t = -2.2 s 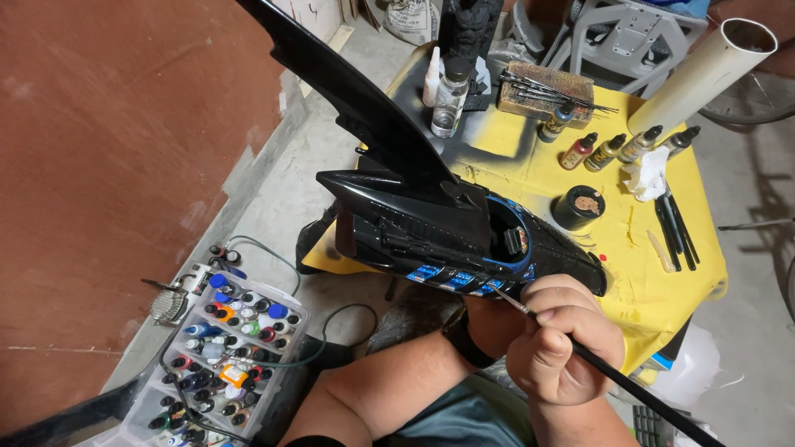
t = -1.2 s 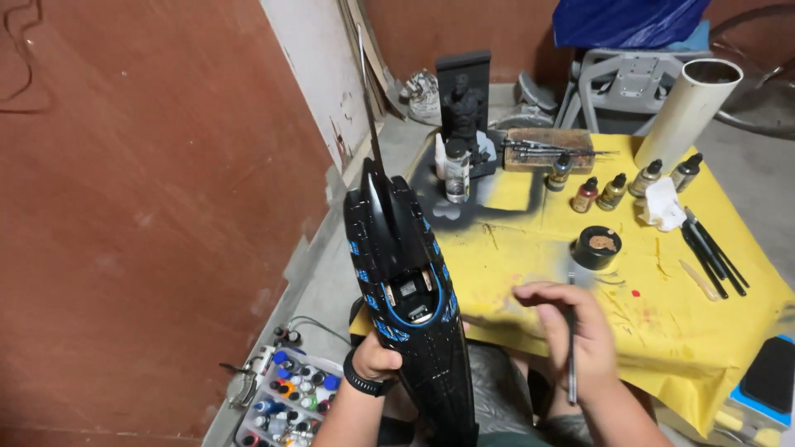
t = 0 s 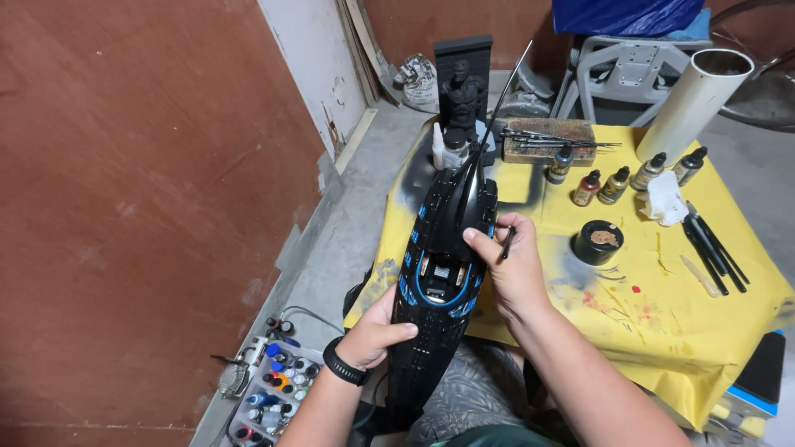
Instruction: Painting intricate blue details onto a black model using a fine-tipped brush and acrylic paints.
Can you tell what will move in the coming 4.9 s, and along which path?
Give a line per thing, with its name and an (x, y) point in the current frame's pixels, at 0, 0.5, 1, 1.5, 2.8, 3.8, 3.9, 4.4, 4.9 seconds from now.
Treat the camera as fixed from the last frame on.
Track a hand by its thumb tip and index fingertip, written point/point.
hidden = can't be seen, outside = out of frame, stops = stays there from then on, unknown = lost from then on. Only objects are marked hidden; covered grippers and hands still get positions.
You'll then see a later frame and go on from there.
black model vehicle with blue details: (442, 276) (433, 261) (437, 252) (437, 243) (449, 234) stops
fine-tipped black paintbrush: (507, 243) (506, 244) (616, 326) (630, 355) (730, 325) outside outside (766, 384) (718, 385)
crumpled white tissue: (665, 199) (665, 199) (665, 199) (665, 199) (665, 199) (757, 255) (709, 273) (674, 301) (661, 323)
left hand: (415, 325)/(424, 277) (414, 307)/(410, 268) (399, 270)/(410, 247) (405, 254)/(411, 243) (483, 242)/(488, 228) (731, 259)/(736, 257) (695, 284)/(706, 270) (660, 312)/(674, 294) (647, 338)/(646, 319)
right hand: (468, 232)/(498, 220) (475, 232)/(508, 220) (577, 309)/(612, 296) (592, 337)/(619, 323) (711, 314)/(721, 307) outside outside (742, 365)/(738, 358) (706, 384)/(705, 374)

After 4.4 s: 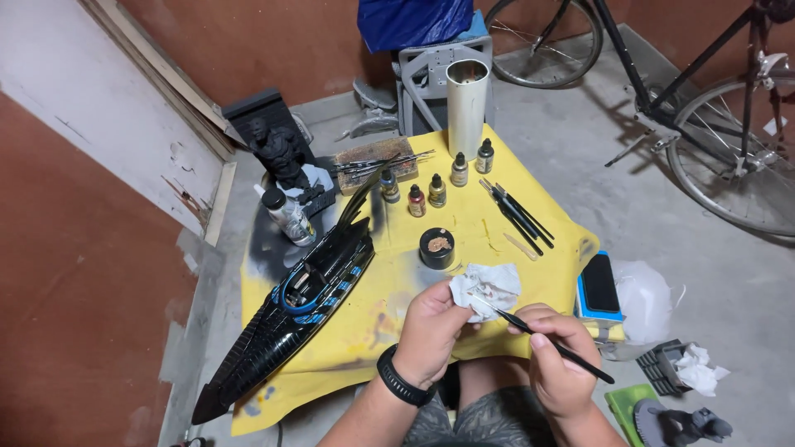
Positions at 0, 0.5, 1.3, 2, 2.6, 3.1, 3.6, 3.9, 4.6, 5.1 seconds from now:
fine-tipped black paintbrush: (553, 344) (538, 349) (518, 370) (453, 382) (463, 368) (449, 370) (448, 377) (449, 378) (501, 332) (539, 360)
crumpled white tissue: (486, 289) (477, 316) (393, 387) (386, 377) (385, 360) (392, 363) (388, 373) (386, 374) (400, 360) (478, 349)
left hand: (479, 305)/(483, 284) (476, 333)/(470, 315) (397, 396)/(389, 389) (394, 389)/(380, 376) (382, 371)/(378, 359) (389, 371)/(382, 361) (389, 378)/(379, 370) (385, 377)/(376, 368) (397, 366)/(394, 355) (473, 347)/(459, 342)
right hand: (535, 334)/(531, 329) (530, 352)/(527, 343) (523, 369)/(522, 369) (471, 383)/(471, 376) (484, 372)/(485, 364) (461, 376)/(464, 370) (461, 381)/(465, 382) (462, 379)/(466, 380) (514, 356)/(510, 341) (486, 358)/(485, 341)

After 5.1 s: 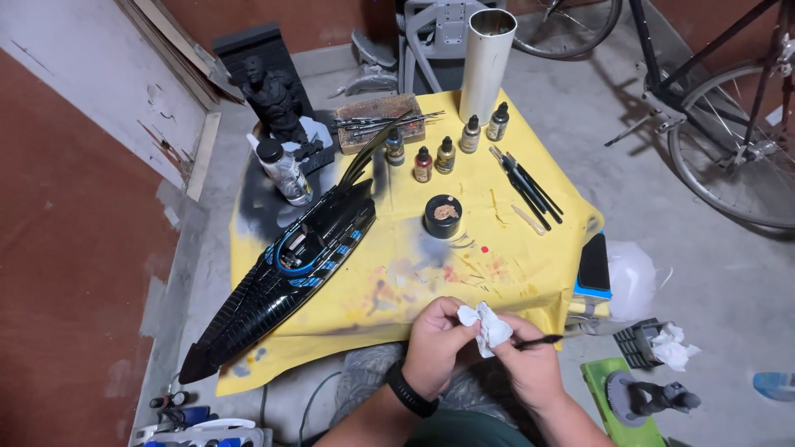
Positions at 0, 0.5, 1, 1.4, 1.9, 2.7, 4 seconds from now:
fine-tipped black paintbrush: (544, 340) (549, 339) (519, 207) (463, 183) (448, 211) (502, 162) (507, 183)
crumpled white tissue: (484, 327) (499, 323) (497, 220) (445, 190) (438, 211) (492, 180) (480, 203)
left hand: (479, 325)/(465, 319) (483, 323)/(483, 323) (443, 250)/(411, 201) (447, 239)/(415, 182) (446, 237)/(418, 190) (446, 241)/(425, 201) (445, 240)/(435, 203)
right hand: (490, 336)/(489, 319) (496, 323)/(495, 314) (495, 226)/(497, 222) (455, 191)/(452, 187) (451, 210)/(443, 208) (501, 181)/(498, 174) (488, 209)/(476, 200)

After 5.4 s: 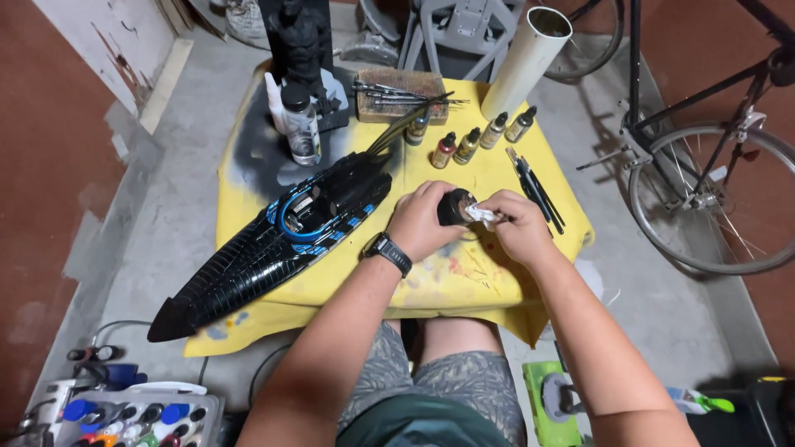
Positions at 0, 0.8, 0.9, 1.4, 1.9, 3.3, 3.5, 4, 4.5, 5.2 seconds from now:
fine-tipped black paintbrush: (504, 219) (500, 201) (493, 217) (488, 218) (493, 231) (524, 164) (561, 181) (563, 193) (559, 195) (575, 231)
crumpled white tissue: (481, 214) (479, 202) (473, 214) (467, 218) (476, 229) (505, 178) (500, 181) stops
left hand: (458, 234)/(452, 194) (460, 236)/(454, 196) (460, 234)/(453, 194) (459, 236)/(454, 194) (458, 236)/(451, 195) (460, 238)/(457, 191) (460, 235)/(463, 191) (463, 236)/(460, 192) (478, 246)/(453, 186) (463, 233)/(451, 183)
right hand: (492, 221)/(477, 214) (492, 214)/(481, 200) (487, 217)/(474, 204) (482, 219)/(468, 209) (486, 227)/(471, 222) (517, 174)/(518, 166) (537, 192)/(538, 182) (542, 222)/(537, 201) (541, 233)/(539, 212) (565, 225)/(563, 229)

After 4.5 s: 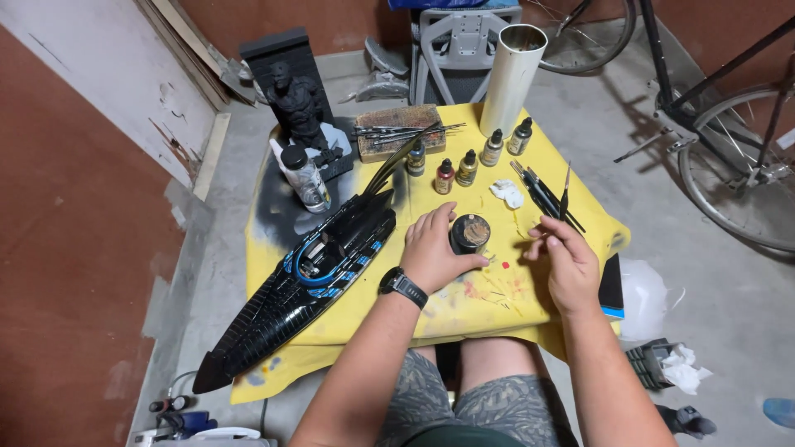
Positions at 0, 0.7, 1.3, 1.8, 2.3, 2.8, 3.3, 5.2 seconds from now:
fine-tipped black paintbrush: (565, 199) (586, 234) (569, 125) (575, 125) (592, 135) (625, 287) (559, 316) (557, 356)
dark gray paint dropper bottle: (519, 138) (519, 138) (519, 138) (538, 134) (568, 164) (547, 353) outside hidden
small black bottle cap: (527, 123) (527, 123) (527, 123) (561, 121) (572, 223) (584, 334) outside hidden
left hand: (485, 264)/(453, 207) (470, 252)/(451, 205) (458, 235)/(448, 241) (458, 233)/(444, 240) (461, 224)/(446, 236) (512, 373)/(520, 317) outside (449, 400)/(464, 394)
right hand: (553, 241)/(546, 219) (574, 230)/(573, 234) (539, 128)/(552, 112) (550, 115)/(559, 118) (592, 145)/(592, 145) (574, 333)/(568, 307) (535, 383)/(522, 356) (525, 376)/(522, 364)

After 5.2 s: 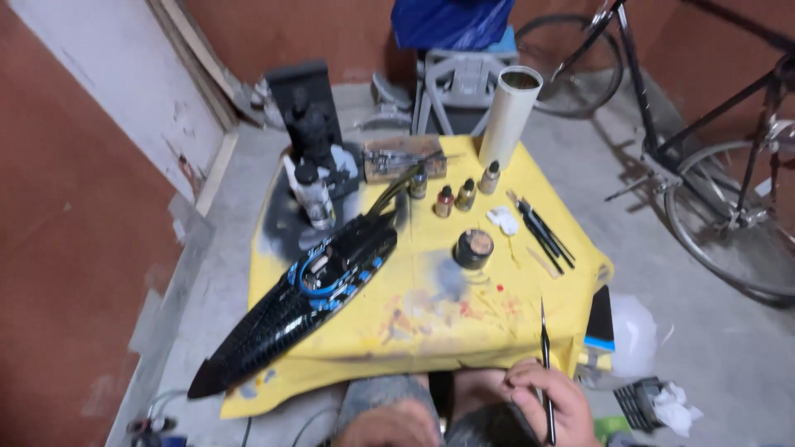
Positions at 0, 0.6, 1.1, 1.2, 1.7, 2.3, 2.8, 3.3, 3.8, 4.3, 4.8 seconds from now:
fine-tipped black paintbrush: (545, 366) (501, 372) (502, 381) (496, 382) (500, 356) (569, 267) (565, 259) (565, 258) (565, 258) (562, 260) (537, 271)
dark gray paint dropper bottle: hidden (448, 392) (457, 418) (460, 429) (445, 386) (436, 284) (442, 244) (447, 240) (448, 240) (446, 241) (448, 281)
small black bottle cap: hidden (473, 396) (482, 414) (482, 422) (472, 379) (542, 268) (541, 256) (541, 255) (541, 255) (535, 257) (503, 279)
left hand: (443, 406)/(457, 402) (456, 418)/(457, 379) (471, 426)/(471, 415) (467, 423)/(471, 429) (463, 397)/(464, 368) (444, 293)/(444, 267) (435, 249)/(441, 228) (435, 240)/(447, 226) (436, 239)/(448, 227) (436, 245)/(443, 230) (452, 288)/(453, 265)
right hand: (515, 386)/(512, 374) (488, 409)/(485, 400) (480, 418)/(484, 401) (483, 426)/(476, 405) (477, 394)/(467, 369) (538, 273)/(542, 258) (537, 258)/(544, 246) (537, 258)/(543, 246) (537, 258)/(543, 246) (534, 260)/(542, 247) (501, 285)/(507, 268)

